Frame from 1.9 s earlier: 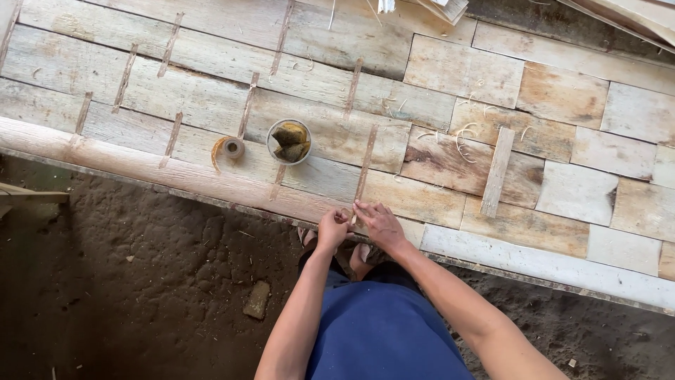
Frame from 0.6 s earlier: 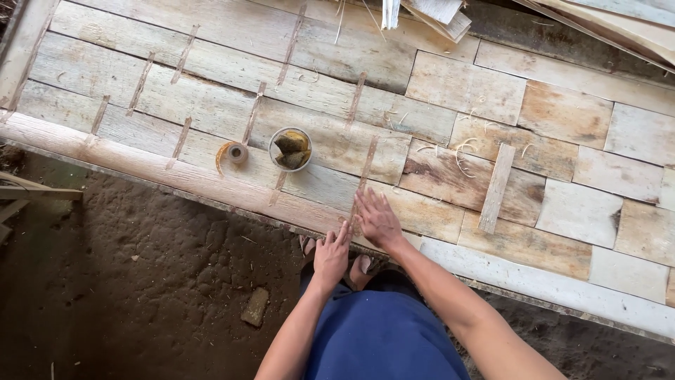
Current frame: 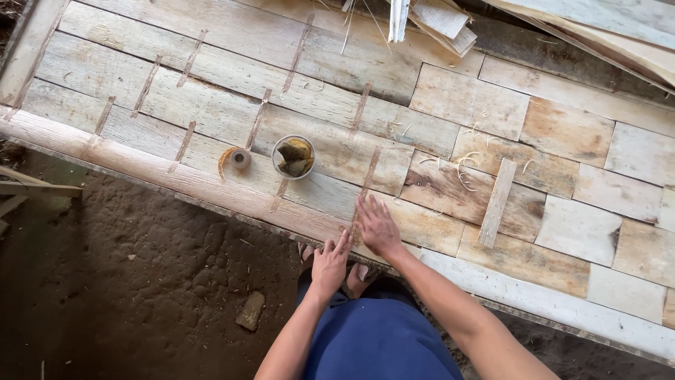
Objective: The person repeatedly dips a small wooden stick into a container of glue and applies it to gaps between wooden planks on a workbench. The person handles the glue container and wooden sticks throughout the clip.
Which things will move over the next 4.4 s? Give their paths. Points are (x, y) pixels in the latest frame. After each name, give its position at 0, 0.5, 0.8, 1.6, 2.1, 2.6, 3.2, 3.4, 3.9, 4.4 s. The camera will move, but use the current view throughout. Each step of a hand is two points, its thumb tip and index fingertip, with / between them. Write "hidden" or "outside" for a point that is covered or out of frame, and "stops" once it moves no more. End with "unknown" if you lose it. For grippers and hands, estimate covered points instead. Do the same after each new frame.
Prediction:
plastic cup with sponge: (293, 156) (293, 156) (293, 156) (293, 156) (293, 158) (293, 160) (326, 169) (346, 178) (373, 187) (381, 190)
flat wooden stick: (497, 203) (497, 203) (497, 203) (497, 203) (497, 203) (497, 203) (497, 203) (497, 203) (511, 180) (509, 208)
left hand: (338, 262)/(351, 238) (336, 263)/(351, 238) (336, 264)/(351, 238) (339, 252)/(347, 246) (283, 193)/(278, 186) (276, 159)/(275, 155) (307, 164)/(310, 161) (326, 173)/(329, 171) (352, 184)/(351, 180) (361, 198)/(358, 194)
right hand: (352, 222)/(355, 201) (356, 194)/(366, 172) (353, 225)/(356, 204) (401, 213)/(397, 213) (391, 200)/(400, 197) (413, 206)/(411, 206) (450, 186)/(456, 177) (436, 167)/(432, 150) (475, 183)/(482, 174) (475, 195)/(508, 179)

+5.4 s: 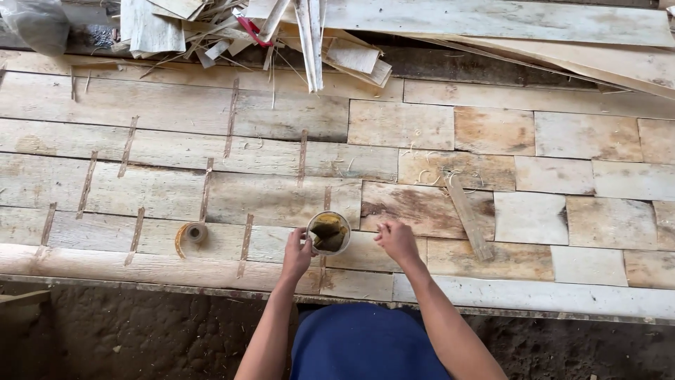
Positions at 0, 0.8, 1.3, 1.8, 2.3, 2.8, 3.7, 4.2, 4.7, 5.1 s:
left hand: (308, 238)/(309, 230) (326, 282)/(324, 278) (362, 294)/(372, 282) (364, 298)/(378, 284) (369, 292)/(386, 287) (372, 289)/(390, 284) (369, 299)/(386, 283) (364, 297)/(374, 282) (264, 253)/(270, 242) (211, 241)/(183, 237)
right hand: (378, 227)/(375, 232) (394, 280)/(396, 277) (391, 286)/(391, 283) (390, 287)/(389, 282) (393, 294)/(395, 274) (396, 302)/(396, 275) (396, 307)/(399, 272) (395, 303)/(395, 279) (391, 274)/(387, 276) (380, 265)/(380, 274)

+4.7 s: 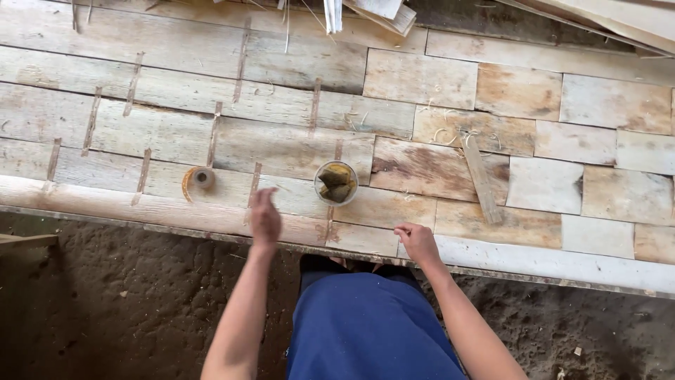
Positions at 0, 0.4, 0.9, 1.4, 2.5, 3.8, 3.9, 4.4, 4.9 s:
roll of brown tape: (201, 178) (201, 179) (208, 167) (332, 194) (333, 216) (334, 214) (335, 212) (342, 204) hidden
strip of perforated brown tape: hidden hidden hidden (358, 179) (375, 202) (378, 200) (370, 199) (371, 191) (375, 181)
left hand: (270, 202)/(277, 190) (217, 187)/(189, 180) (222, 170)/(204, 164) (343, 208)/(350, 190) (342, 213)/(348, 219) (341, 211)/(344, 218) (342, 207)/(346, 213) (349, 201)/(353, 208) (349, 193)/(351, 198)
right hand: (397, 230)/(393, 232) (387, 219)/(386, 229) (390, 217)/(384, 225) (344, 196)/(341, 193) (349, 211)/(354, 207) (399, 189)/(400, 186) (387, 191)/(383, 195) (360, 195)/(362, 197) (348, 192)/(352, 187)

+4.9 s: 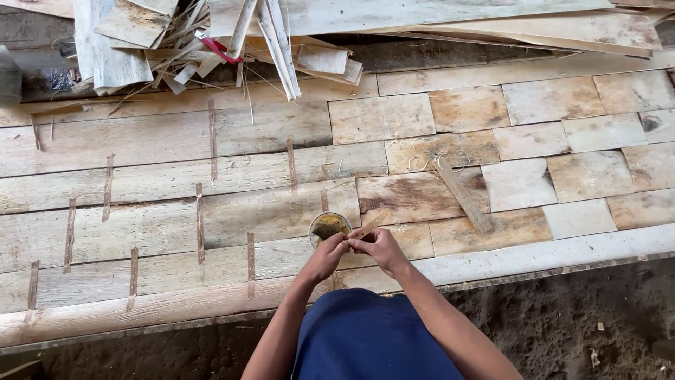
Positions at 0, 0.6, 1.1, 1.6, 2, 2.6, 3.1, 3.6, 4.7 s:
roll of brown tape: hidden hidden (328, 242) (285, 245) (257, 247) stops
strip of perforated brown tape: (368, 225) (371, 217) (366, 218) (385, 214) (395, 201) (371, 192) (283, 216) (299, 217) (297, 221)
left hand: (347, 243)/(350, 247) (347, 240)/(348, 247) (324, 236)/(337, 235) (270, 244)/(264, 239) (312, 240)/(306, 240) (305, 233)/(305, 227) (309, 268)/(314, 261) (335, 273)/(335, 243) (338, 271)/(336, 236)
right hand: (346, 242)/(348, 236) (343, 240)/(347, 236) (358, 231)/(364, 223) (379, 217)/(380, 213) (377, 218)/(380, 217) (364, 194)/(364, 191) (325, 234)/(330, 226) (342, 240)/(342, 236) (340, 245)/(337, 249)

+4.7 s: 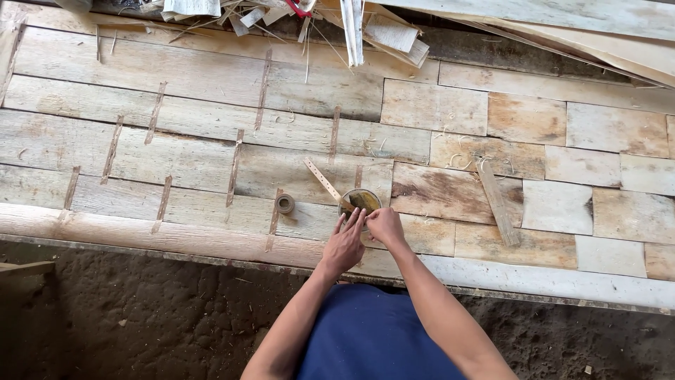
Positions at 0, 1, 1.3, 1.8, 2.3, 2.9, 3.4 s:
strip of perforated brown tape: (331, 188) (333, 204) (331, 207) (331, 208) (342, 206) (379, 224) (444, 219)
right hand: (368, 221)/(364, 225) (375, 226)/(374, 226) (377, 224)/(379, 224) (375, 225)/(375, 225) (378, 229)/(379, 230) (395, 233)/(398, 235) (462, 224)/(460, 223)

